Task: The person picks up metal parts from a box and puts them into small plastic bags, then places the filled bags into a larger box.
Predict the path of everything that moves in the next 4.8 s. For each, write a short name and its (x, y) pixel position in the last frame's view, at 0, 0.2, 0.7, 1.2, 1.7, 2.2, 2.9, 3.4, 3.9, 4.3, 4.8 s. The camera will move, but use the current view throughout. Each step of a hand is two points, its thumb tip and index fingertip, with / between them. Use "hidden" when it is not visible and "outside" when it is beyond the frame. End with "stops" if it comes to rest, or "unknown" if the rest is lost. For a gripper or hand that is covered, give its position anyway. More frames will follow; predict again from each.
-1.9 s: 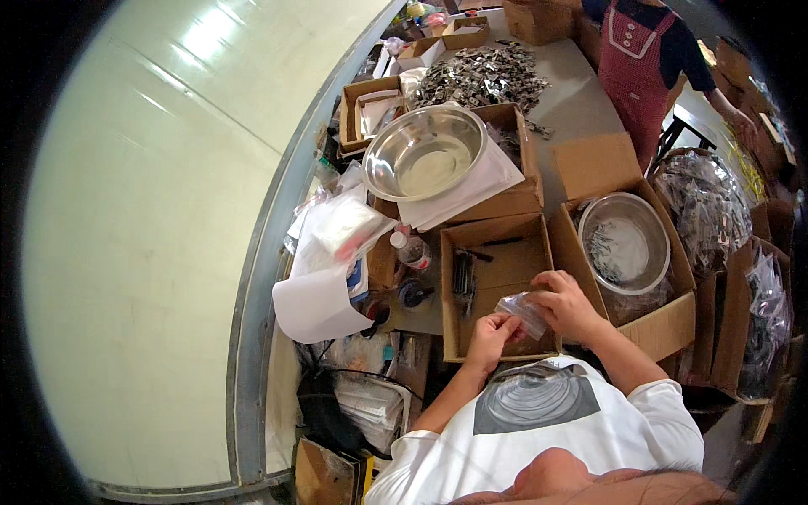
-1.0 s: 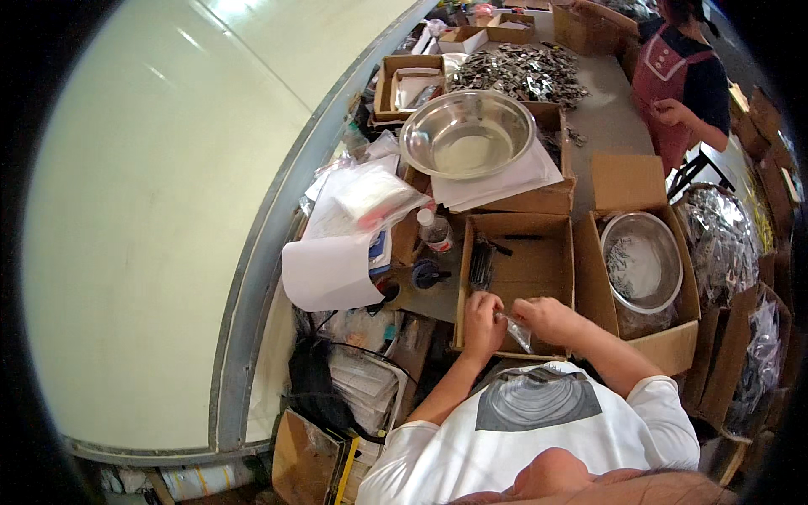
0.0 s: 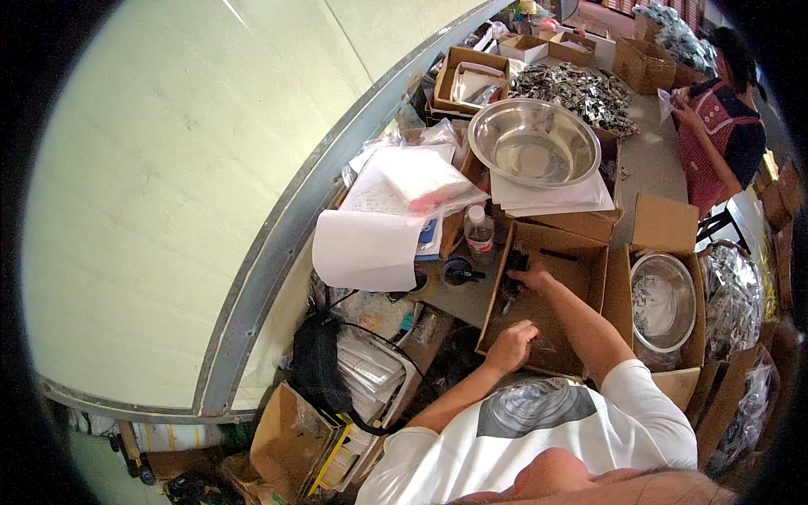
small clear plastic bag: (543, 345) (542, 345) (535, 338) (552, 338) (562, 341) (550, 342) stops
small bunch of dark metal strips: (519, 264) (520, 264) (530, 275) (553, 333) (561, 341) (549, 342) stops
handful of small silver screws: hidden hidden hidden hidden (633, 308) (648, 299) stops
left hand: (526, 340)/(534, 335) (525, 339)/(534, 336) (521, 335)/(526, 330) (554, 342)/(561, 322) (554, 344)/(564, 329) (541, 348)/(552, 333) stops
right hand: (509, 275)/(515, 269) (511, 272)/(515, 272) (537, 287)/(535, 283) (564, 343)/(560, 326) (634, 317)/(630, 309) (649, 295)/(646, 293) (663, 295)/(657, 280) (667, 291)/(654, 280) (664, 295)/(657, 277) (661, 297)/(655, 278) (657, 301)/(653, 281)

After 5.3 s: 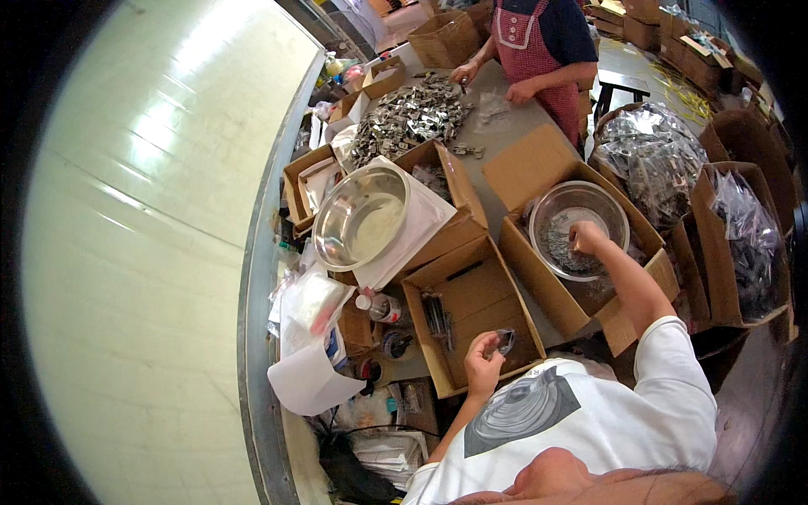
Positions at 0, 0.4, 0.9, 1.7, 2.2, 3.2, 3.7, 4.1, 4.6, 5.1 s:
small clear plastic bag: hidden hidden hidden hidden hidden hidden hidden hidden (555, 272) (483, 328)
handful of small silver screws: (573, 240) (554, 265) (514, 312) hidden hidden hidden hidden hidden hidden hidden
left hand: (497, 351)/(497, 335) (497, 352)/(496, 335) (502, 347)/(503, 328) (492, 350)/(493, 343) (486, 345)/(471, 351) (494, 349)/(485, 339) (491, 355)/(483, 346) (499, 351)/(495, 342) (514, 344)/(515, 338) (492, 339)/(500, 339)
right hand: (575, 245)/(575, 238) (575, 237)/(579, 238) (513, 299)/(507, 310) (522, 339)/(517, 329) (523, 333)/(522, 327) (594, 310)/(594, 302) (585, 308)/(588, 305) (594, 231)/(591, 225) (559, 257)/(554, 252) (505, 349)/(496, 339)

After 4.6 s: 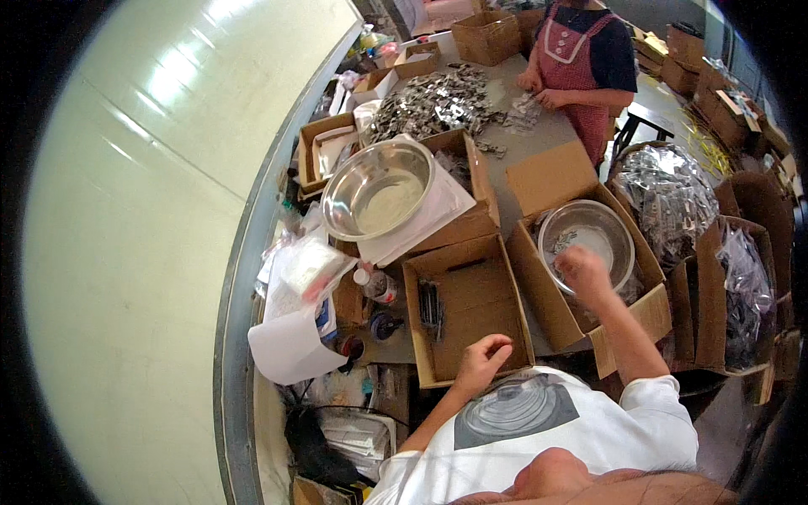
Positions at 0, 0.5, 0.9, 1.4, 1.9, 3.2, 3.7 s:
small clear plastic bag: (561, 283) (481, 324) (495, 345) (488, 346) (488, 347) (482, 339) (491, 341)
small bunch of dark metal strips: (466, 264) (466, 264) (466, 264) (466, 264) (473, 261) (481, 331) (490, 340)
left hand: (508, 345)/(509, 340) (487, 337)/(494, 338) (494, 342)/(491, 345) (467, 346)/(466, 344) (473, 347)/(470, 342) (486, 345)/(482, 327) (503, 351)/(502, 330)
right hand: (568, 269)/(564, 264) (500, 348)/(493, 337) (500, 338)/(493, 333) (475, 312)/(475, 307) (475, 276)/(469, 266) (484, 340)/(479, 328) (501, 346)/(495, 332)

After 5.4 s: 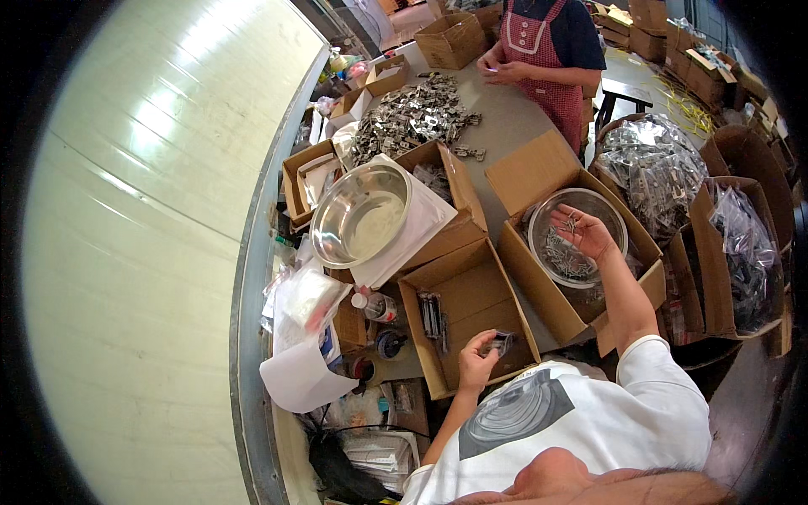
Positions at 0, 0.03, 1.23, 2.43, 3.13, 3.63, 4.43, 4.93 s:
small clear plastic bag: (500, 342) (500, 342) (499, 342) (502, 337) (498, 345) (544, 319) hidden hidden
small bunch of dark metal strips: (499, 343) (498, 344) (498, 343) (502, 339) (522, 329) (541, 319) hidden hidden
left hand: (495, 349)/(494, 333) (495, 349)/(494, 333) (494, 348)/(493, 332) (496, 348)/(495, 340) (496, 343)/(485, 346) (487, 334)/(475, 333) (480, 350)/(474, 343) (496, 357)/(491, 350)
right hand: (577, 221)/(560, 207) (576, 222)/(559, 207) (567, 218)/(559, 206) (518, 336)/(516, 330) (510, 344)/(507, 336) (578, 305)/(580, 300) (580, 316)/(589, 310) (585, 313)/(597, 308)

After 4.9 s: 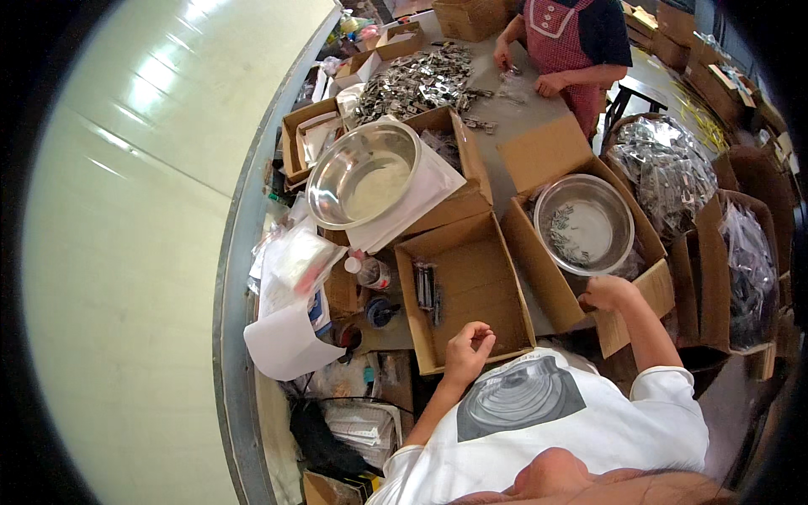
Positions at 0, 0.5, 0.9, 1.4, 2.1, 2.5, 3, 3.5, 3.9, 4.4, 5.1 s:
small clear plastic bag: hidden (547, 309) (484, 289) (469, 324) (467, 323) (484, 332) (488, 334) (486, 337) (487, 334) (486, 318) (502, 325)
small bunch of dark metal strips: hidden hidden hidden hidden hidden hidden (455, 289) (457, 290) (452, 280) (487, 314) (501, 326)
pile of dark metal strips: (427, 289) (427, 289) (427, 289) (427, 289) (427, 289) (430, 295) (472, 296) stops
left hand: (492, 336)/(486, 327) (527, 335)/(529, 313) (492, 320)/(496, 313) (479, 323)/(484, 327) (462, 328)/(457, 335) (470, 340)/(471, 332) (471, 341)/(476, 336) (468, 339)/(475, 334) (467, 337)/(472, 331) (494, 324)/(489, 304) (494, 330)/(494, 311)
right hand: (584, 302)/(595, 298) (568, 299)/(579, 287) (505, 304)/(516, 300) (488, 335)/(488, 319) (486, 335)/(479, 332) (447, 284)/(434, 277) (470, 276)/(467, 268) (475, 278)/(470, 273) (467, 282)/(465, 273) (494, 320)/(487, 307) (564, 244)/(553, 224)

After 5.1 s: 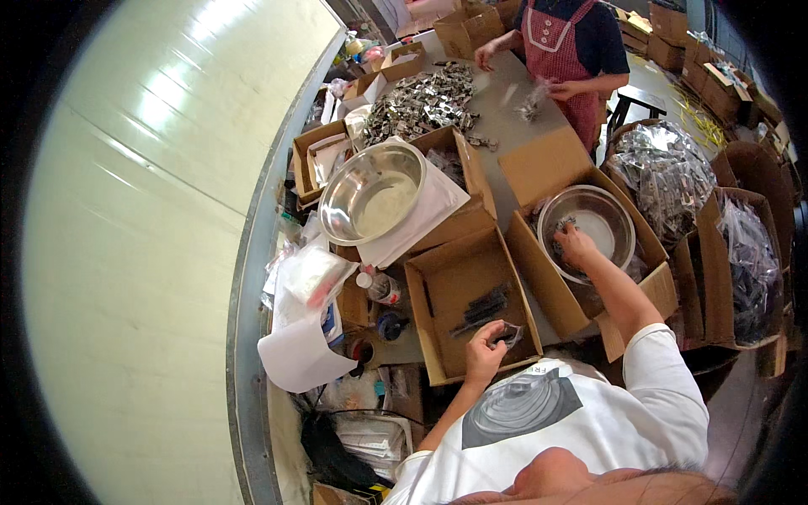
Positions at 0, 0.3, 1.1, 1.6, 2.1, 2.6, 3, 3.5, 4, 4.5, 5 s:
handful of small silver screws: (564, 226) (577, 227) (585, 238) (583, 238) (583, 240) (583, 243) hidden hidden hidden hidden hidden
left hand: (502, 341)/(501, 322) (502, 339)/(501, 321) (500, 339)/(501, 323) (500, 340)/(501, 323) (501, 340)/(502, 323) (499, 341)/(500, 322) (502, 340)/(502, 321) (506, 344)/(506, 323) (503, 338)/(504, 325) (500, 336)/(497, 330) (485, 326)/(474, 331)
right hand: (568, 255)/(557, 236) (570, 238)/(569, 230) (594, 225)/(580, 218) (590, 239)/(577, 214) (587, 234)/(576, 218) (583, 246)/(584, 242) (575, 250)/(577, 245) (501, 325)/(502, 323) (516, 336)/(513, 326) (514, 336)/(511, 325) (541, 318)/(542, 313)

